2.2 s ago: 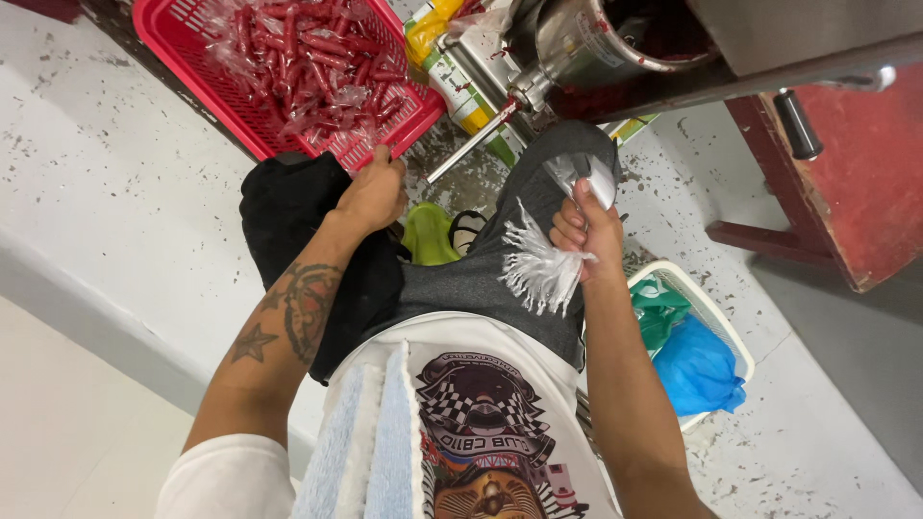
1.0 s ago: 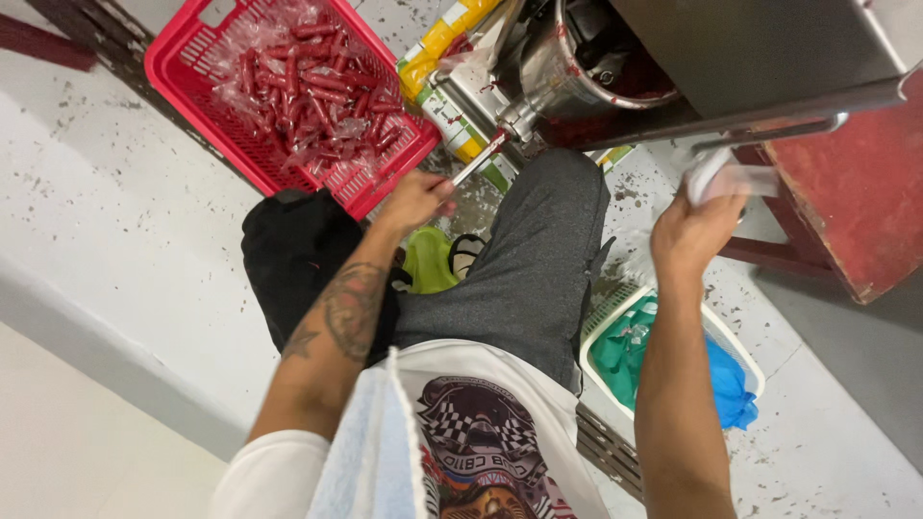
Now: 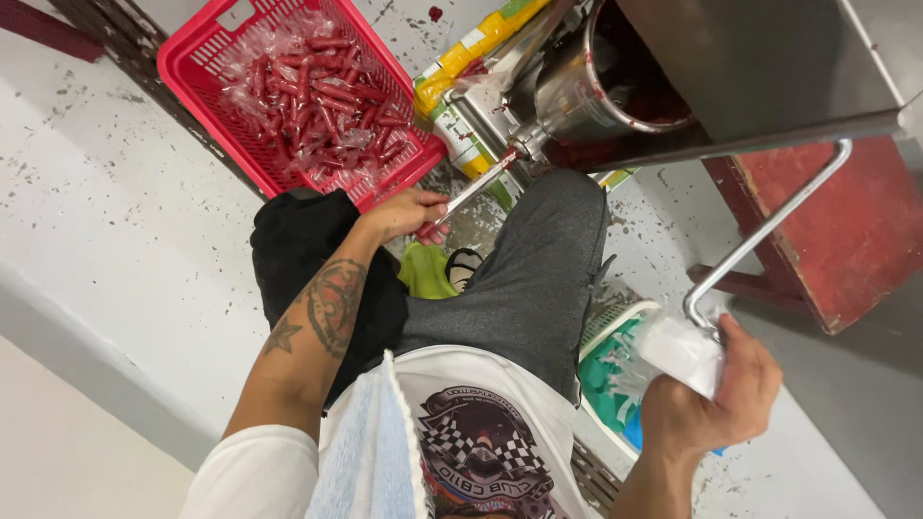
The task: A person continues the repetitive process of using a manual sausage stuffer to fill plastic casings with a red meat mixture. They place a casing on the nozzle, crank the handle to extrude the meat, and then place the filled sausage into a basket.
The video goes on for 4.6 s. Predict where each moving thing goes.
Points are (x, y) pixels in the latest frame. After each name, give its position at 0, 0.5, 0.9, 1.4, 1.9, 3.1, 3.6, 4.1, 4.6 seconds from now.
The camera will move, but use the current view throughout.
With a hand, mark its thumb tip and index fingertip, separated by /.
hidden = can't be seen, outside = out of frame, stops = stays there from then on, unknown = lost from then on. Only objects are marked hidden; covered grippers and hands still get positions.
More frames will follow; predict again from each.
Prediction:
bundle of clear plastic casings: (663, 360) (724, 371) (721, 375) (620, 303) (532, 307) (570, 281) (565, 274) (486, 288) (485, 295)
metal crank handle with black grip: (757, 238) (788, 242) (781, 247) (718, 200) (737, 163) stops
clear plastic sausage casing: (440, 219) (426, 226) (420, 228) (423, 222) hidden hidden hidden hidden hidden
clear plastic sausage casing: hidden hidden hidden hidden hidden (465, 272) (395, 225) (462, 253) (466, 253)
left hand: (444, 210)/(449, 206) (439, 213)/(444, 215) (440, 209)/(441, 222) (438, 222)/(442, 213) (510, 253)/(499, 223) (445, 224)/(440, 223) (399, 225)/(394, 218) (461, 243)/(460, 228) (468, 246)/(468, 237)
right hand: (699, 332)/(731, 319) (774, 337)/(802, 336) (765, 344)/(798, 332) (653, 300)/(675, 254) (535, 245)/(517, 258) (585, 237)/(569, 237) (574, 229)/(559, 232) (460, 260)/(474, 256) (457, 264)/(476, 270)

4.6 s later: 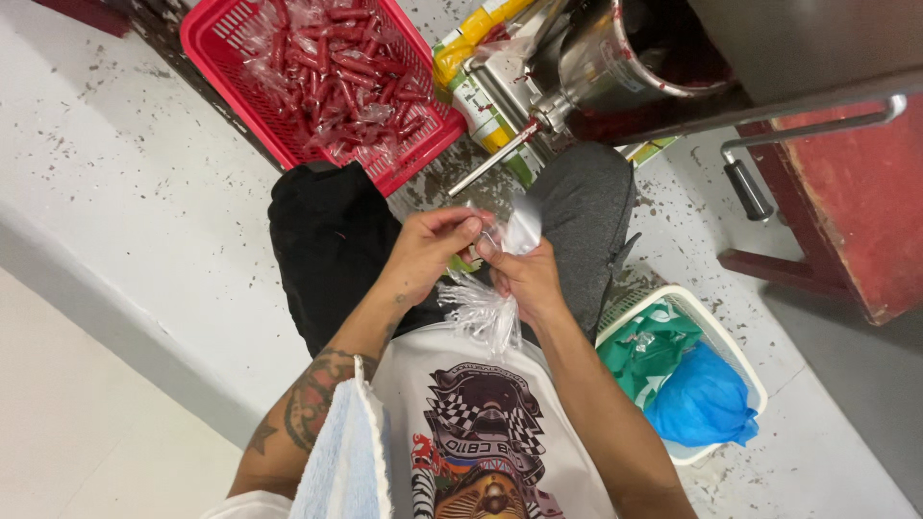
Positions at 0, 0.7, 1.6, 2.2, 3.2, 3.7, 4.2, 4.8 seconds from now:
bundle of clear plastic casings: (502, 274) (579, 259) (580, 257) (578, 255) (860, 345) hidden hidden (922, 359)
metal crank handle with black grip: (782, 136) (782, 136) (782, 136) (782, 136) outside hidden hidden hidden
clear plastic sausage casing: (483, 231) (403, 175) (432, 185) (453, 192) (479, 183) (451, 202) (444, 209) (440, 213)
left hand: (485, 223)/(485, 214) (409, 204)/(408, 198) (433, 197)/(438, 189) (454, 200)/(452, 201) (482, 172)/(485, 175) (468, 186)/(467, 190) (464, 187)/(465, 195) (454, 208)/(464, 190)
right hand: (473, 241)/(493, 249) (613, 199)/(585, 218) (603, 204)/(585, 222) (600, 205)/(584, 221) outside unknown

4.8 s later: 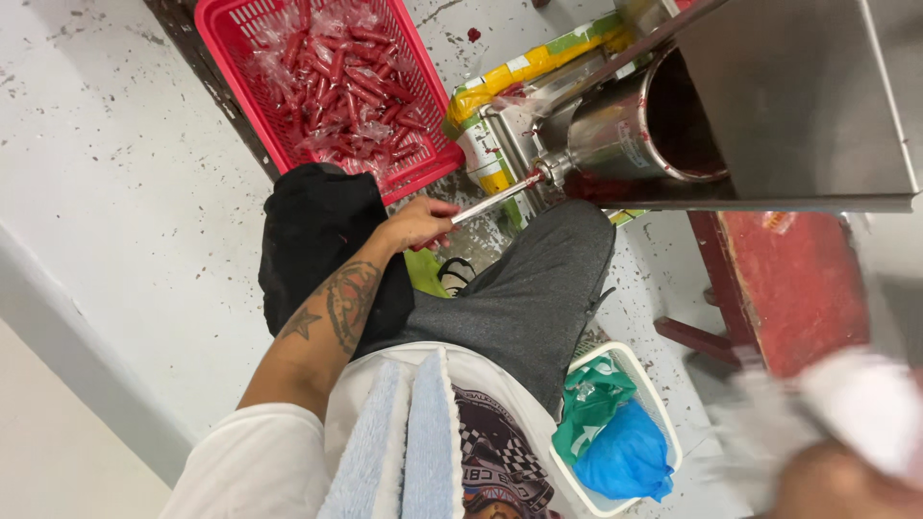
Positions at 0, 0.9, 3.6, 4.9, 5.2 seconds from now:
bundle of clear plastic casings: (836, 411) (532, 312) (761, 268) (524, 311) (527, 309)
left hand: (453, 228)/(462, 214) (519, 256)/(516, 247) (468, 212)/(466, 217) (497, 229)/(485, 215) (527, 245)/(527, 234)
right hand: (783, 361)/(793, 387) (516, 271)/(522, 296) (812, 251)/(816, 253) (526, 257)/(526, 282) (525, 260)/(529, 276)

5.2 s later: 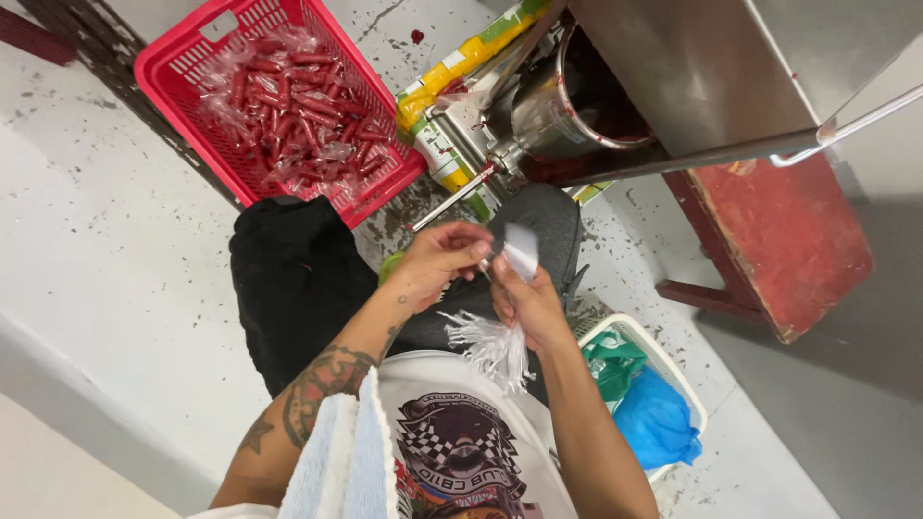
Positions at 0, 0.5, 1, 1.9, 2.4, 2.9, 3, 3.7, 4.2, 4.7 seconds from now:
bundle of clear plastic casings: (502, 307) (541, 282) (542, 283) (803, 174) (625, 311) (624, 310) (627, 305) (506, 314) (494, 305) (483, 293)
metal crank handle with black grip: (858, 125) (858, 125) (858, 125) (831, 136) (696, 212) (692, 217) (697, 212) (710, 171) stops
clear plastic sausage casing: (487, 262) (451, 251) (380, 202) (452, 206) (408, 238) (400, 244) (398, 248) hidden hidden hidden
clear plastic sausage casing: hidden hidden hidden hidden hidden hidden hidden hidden (479, 256) (469, 273)
left hand: (491, 244)/(490, 232) (432, 248)/(417, 235) (381, 229)/(380, 222) (446, 214)/(441, 213) (426, 223)/(427, 229) (421, 228)/(424, 228) (423, 232)/(426, 230) (474, 242)/(464, 215) (474, 231)/(475, 233) (451, 232)/(448, 236)
right hand: (492, 259)/(499, 274) (557, 230)/(542, 253) (556, 230)/(548, 246) (851, 121)/(855, 108) (638, 268)/(639, 269) (640, 264)/(632, 268) (645, 252)/(642, 250) (502, 269)/(499, 280) (484, 284)/(492, 283) (500, 255)/(487, 266)

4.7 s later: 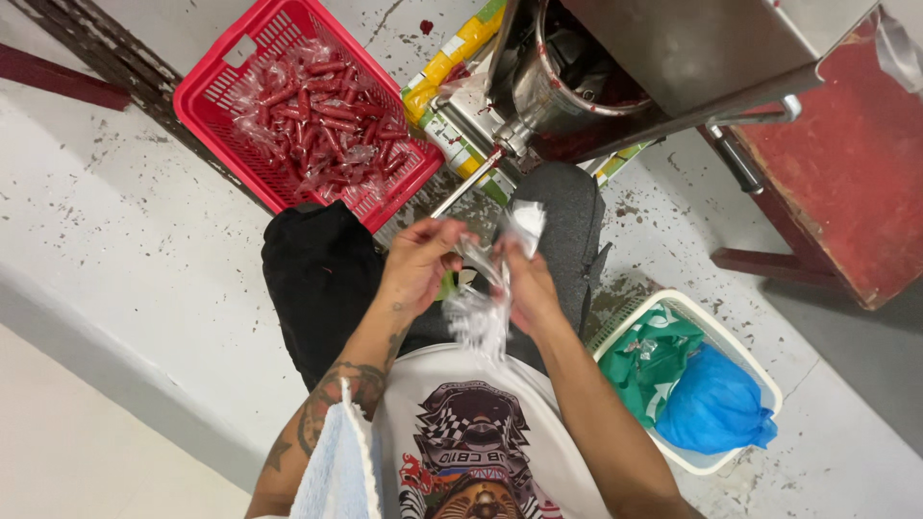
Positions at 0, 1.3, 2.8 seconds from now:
bundle of clear plastic casings: (498, 281) (722, 213) (730, 339)
metal crank handle with black grip: (733, 124) (751, 140) (779, 223)
clear plastic sausage casing: (479, 262) (466, 191) (415, 239)
left hand: (455, 223)/(452, 227) (463, 191)/(465, 211) (429, 225)/(437, 229)
right hand: (512, 241)/(500, 253) (713, 181)/(725, 169) (769, 324)/(792, 290)

